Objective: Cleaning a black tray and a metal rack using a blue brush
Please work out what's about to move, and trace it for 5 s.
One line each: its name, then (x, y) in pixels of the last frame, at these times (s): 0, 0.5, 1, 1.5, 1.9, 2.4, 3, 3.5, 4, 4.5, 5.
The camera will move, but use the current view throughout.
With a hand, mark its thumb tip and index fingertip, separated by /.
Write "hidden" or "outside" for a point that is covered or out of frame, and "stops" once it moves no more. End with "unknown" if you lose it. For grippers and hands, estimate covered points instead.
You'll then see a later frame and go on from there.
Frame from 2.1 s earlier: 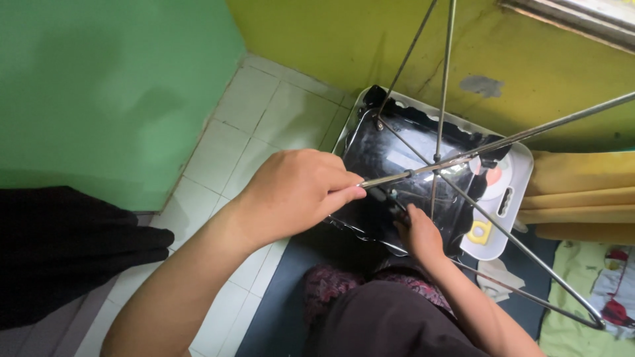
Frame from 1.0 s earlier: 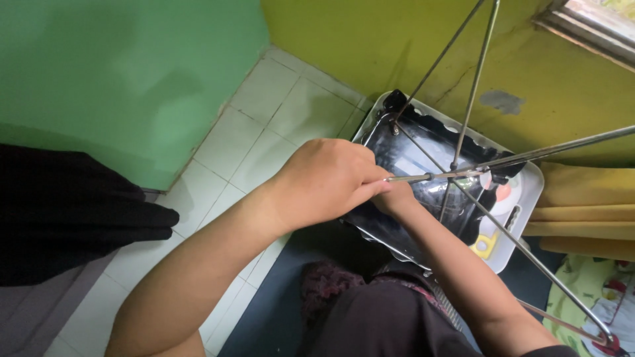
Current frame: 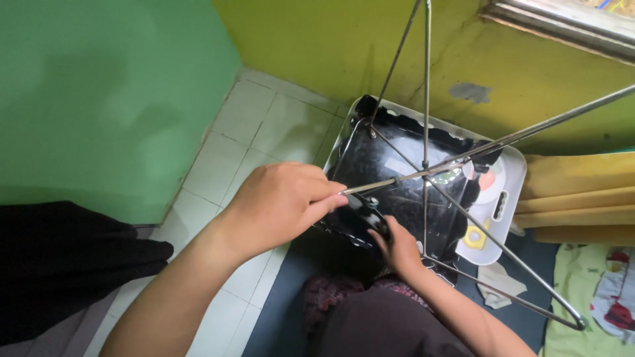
blue-bristled brush: (365, 217) (376, 221) (402, 225) (471, 289) (510, 235) (469, 221) (451, 229) (471, 171) (456, 202) (405, 190) (387, 167)
left hand: (342, 203)/(340, 196) (334, 204)/(332, 196) (330, 209)/(327, 196) (314, 215)/(321, 196) (330, 215)/(311, 179) (319, 224)/(301, 205) (327, 237)/(296, 198) (323, 227)/(296, 200) (324, 227)/(296, 199) (327, 231)/(302, 205) (327, 233)/(302, 207)
right hand: (372, 232)/(382, 220) (390, 238)/(395, 224) (422, 262)/(421, 242) (517, 331)/(515, 315) (530, 255)/(543, 233) (472, 212)/(473, 194) (447, 225)/(456, 207) (477, 181)/(489, 168) (459, 197)/(474, 182) (422, 187)/(428, 185) (401, 176)/(407, 172)

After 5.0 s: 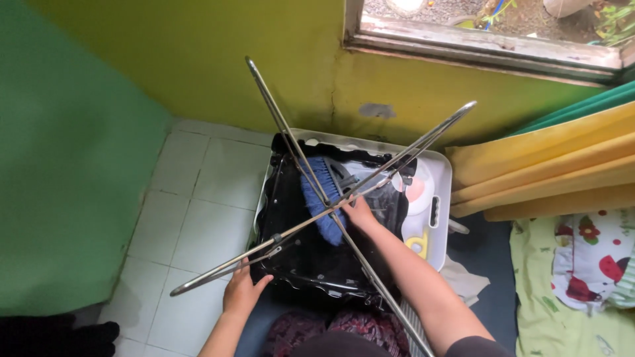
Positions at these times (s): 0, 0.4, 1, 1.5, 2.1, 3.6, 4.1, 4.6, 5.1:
blue-bristled brush: (326, 195) (334, 205) (310, 202) (307, 211) (303, 215) (311, 230) (306, 231) (310, 238) (306, 232)
left hand: (271, 278)/(243, 255) (272, 278)/(243, 254) (274, 277)/(245, 252) (273, 275)/(245, 251) (272, 277)/(244, 251) (275, 274)/(247, 250) (275, 276)/(246, 251) (272, 280)/(240, 251) (223, 275)/(214, 259)
right hand: (341, 202)/(347, 196) (347, 206)/(348, 201) (321, 211)/(329, 211) (321, 222)/(320, 219) (319, 224)/(317, 220) (324, 233)/(334, 230) (323, 237)/(336, 229) (325, 235)/(327, 225) (322, 226)/(326, 216)

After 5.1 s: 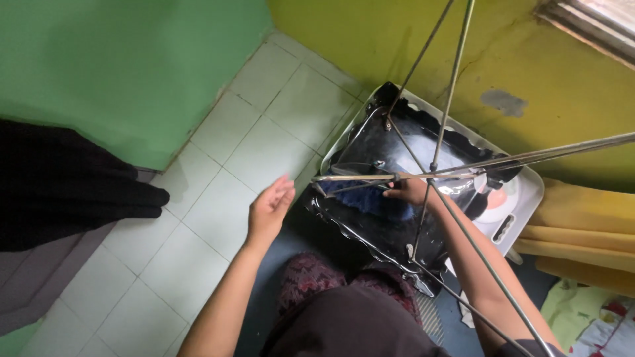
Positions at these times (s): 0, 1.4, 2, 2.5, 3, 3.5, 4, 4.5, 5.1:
blue-bristled brush: (367, 192) (482, 356) (354, 229) (353, 225) (358, 226) (355, 222) (359, 227) (357, 221) (385, 247)
left hand: (292, 195)/(287, 177) (324, 185)/(332, 162) (328, 186)/(336, 163) (328, 191)/(337, 165) (330, 190)/(337, 164) (328, 191)/(335, 166) (328, 190)/(335, 167) (329, 191)/(336, 166) (327, 182)/(333, 160)
right hand: (386, 193)/(394, 186) outside (369, 257)/(375, 243) (363, 237)/(367, 226) (362, 234)/(374, 227) (361, 234)/(373, 224) (363, 223)/(375, 214) (370, 232)/(372, 218) (395, 276)/(393, 263)

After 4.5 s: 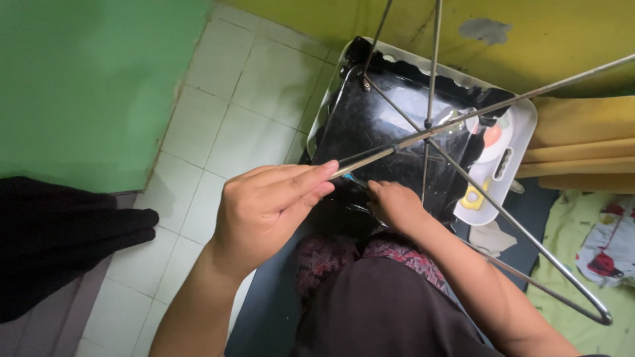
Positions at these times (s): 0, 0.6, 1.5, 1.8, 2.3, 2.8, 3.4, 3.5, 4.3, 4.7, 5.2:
blue-bristled brush: (357, 196) (392, 217) (487, 246) (525, 214) (452, 198) (450, 212) (452, 193) (449, 191) (445, 155) (417, 188) (407, 191)
left hand: (329, 192)/(332, 163) (323, 181)/(326, 155) (315, 178)/(313, 152) (307, 181)/(305, 157) (301, 174)/(297, 150) (308, 173)/(304, 150) (309, 179)/(304, 154) (307, 180)/(303, 156) (302, 195)/(300, 170) (299, 196)/(296, 174) (301, 195)/(295, 172)
right hand: (372, 204)/(372, 189) (408, 244)/(403, 232) (520, 277)/(502, 252) (553, 241)/(565, 233) (456, 197)/(467, 181) (450, 200)/(462, 193) (459, 183)/(467, 167) (460, 181)/(463, 169) (455, 166)/(467, 151) (423, 177)/(416, 163) (416, 178)/(409, 165)

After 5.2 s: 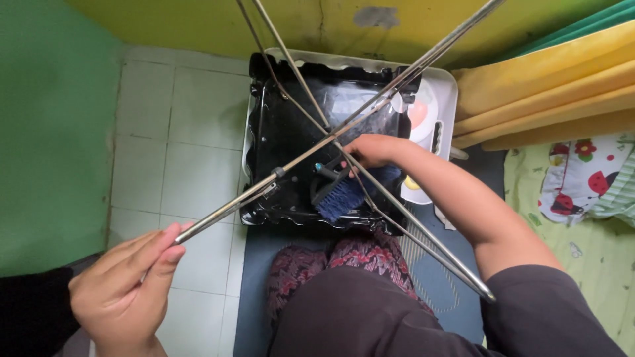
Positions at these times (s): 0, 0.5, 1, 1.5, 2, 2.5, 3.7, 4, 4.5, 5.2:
blue-bristled brush: (347, 190) (351, 187) (346, 181) (376, 171) (375, 173) (415, 126) (481, 53) (448, 85) (426, 143) (347, 142)
right hand: (351, 176)/(344, 165) (355, 175)/(345, 163) (351, 168)/(345, 154) (385, 167)/(377, 147) (385, 162)/(378, 150) (411, 149)/(413, 150) (488, 83)/(463, 72) (467, 101)/(444, 95) (445, 168)/(448, 138) (356, 157)/(363, 135)

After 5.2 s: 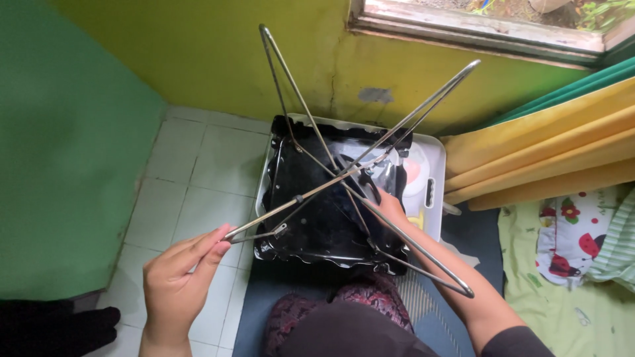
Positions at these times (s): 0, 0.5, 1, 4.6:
blue-bristled brush: (355, 188) (320, 197) (331, 186) outside
right hand: (363, 201)/(368, 183) (336, 198)/(339, 184) (349, 192)/(349, 176) (584, 10)/outside

